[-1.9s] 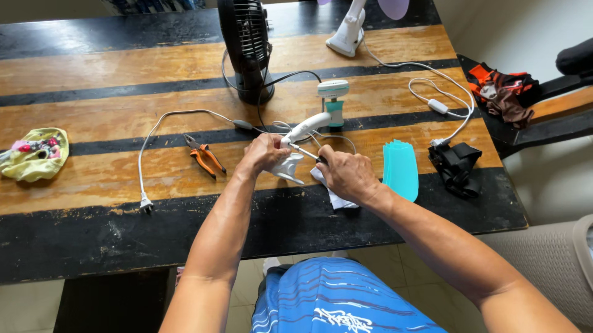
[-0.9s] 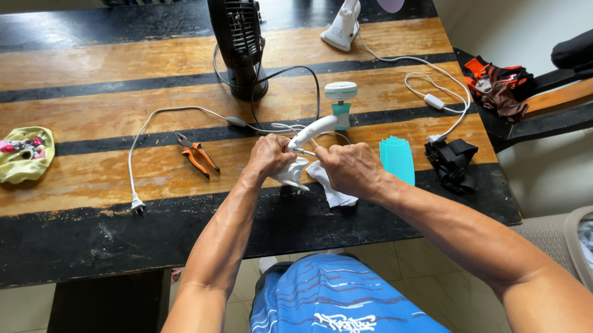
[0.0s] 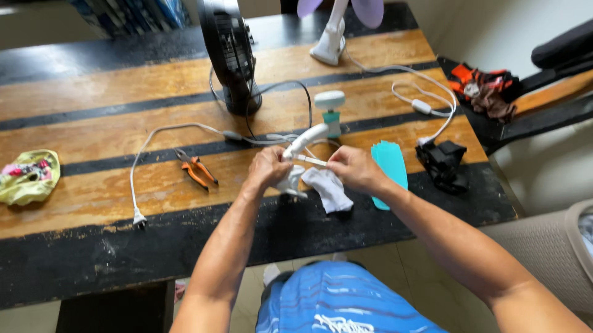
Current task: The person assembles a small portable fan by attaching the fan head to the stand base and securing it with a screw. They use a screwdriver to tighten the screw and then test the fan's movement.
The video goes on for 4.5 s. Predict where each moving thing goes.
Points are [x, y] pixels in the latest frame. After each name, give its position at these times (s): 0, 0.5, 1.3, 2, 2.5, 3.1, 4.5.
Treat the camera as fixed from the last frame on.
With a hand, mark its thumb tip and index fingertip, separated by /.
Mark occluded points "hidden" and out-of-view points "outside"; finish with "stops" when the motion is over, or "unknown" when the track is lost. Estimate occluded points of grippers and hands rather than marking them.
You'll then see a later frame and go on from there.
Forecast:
white and teal clip fan: [307, 139] [299, 145] [303, 94] [296, 97] [298, 104] [300, 103] [290, 114]
black-handled screwdriver: [322, 164] [359, 152] hidden hidden [354, 167] stops
left hand: [290, 167]/[289, 160] [288, 176]/[287, 175] [313, 153]/[306, 140] [317, 104]/[315, 111] [321, 109]/[318, 113] [323, 107]/[321, 114] [312, 120]/[307, 121]
right hand: [329, 167]/[333, 166] [352, 163]/[362, 149] [325, 144]/[328, 144] [331, 144]/[345, 140] [337, 131]/[335, 147] [338, 135]/[351, 151] [343, 157]/[346, 134]

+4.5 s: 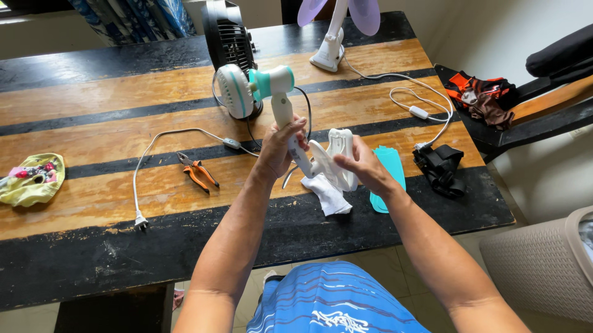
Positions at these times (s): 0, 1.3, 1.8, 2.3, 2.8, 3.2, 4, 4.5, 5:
white and teal clip fan: [284, 116] [382, 80] [357, 88] [389, 68] [348, 77] [348, 82] [306, 93] [355, 77] [352, 74]
left hand: [305, 121]/[300, 123] [315, 148]/[307, 135] [287, 150]/[283, 151] [240, 140]/[238, 141] [326, 141]/[321, 128] [321, 129]/[315, 114] [330, 95]/[318, 96] [280, 140]/[269, 128] [271, 151]/[265, 142]
right hand: [335, 158]/[339, 136] [362, 118]/[379, 113] [364, 118]/[387, 104] [375, 105]/[397, 102] [344, 122]/[364, 118] [350, 122]/[375, 114] [344, 126]/[370, 118] [378, 104]/[403, 101] [383, 94]/[418, 87]

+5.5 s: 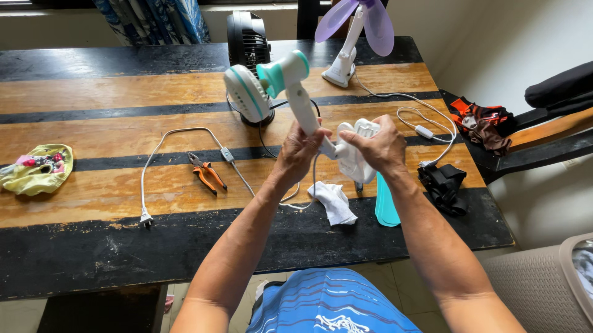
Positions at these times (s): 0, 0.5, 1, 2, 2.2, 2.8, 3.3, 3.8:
white and teal clip fan: [300, 106] [285, 109] [262, 118] [233, 119] [200, 124] [100, 180] [141, 210] [164, 205]
left hand: [321, 134]/[321, 123] [311, 130]/[306, 122] [290, 124]/[291, 128] [262, 121]/[256, 115] [229, 119]/[226, 114] [123, 165]/[123, 163] [160, 195]/[156, 193] [186, 199]/[177, 194]
right hand: [343, 133]/[370, 129] [329, 141]/[353, 115] [331, 157]/[349, 120] [301, 200]/[299, 173] [296, 180]/[296, 176] [315, 115]/[321, 118] [356, 88]/[342, 101] [333, 140]/[325, 126]

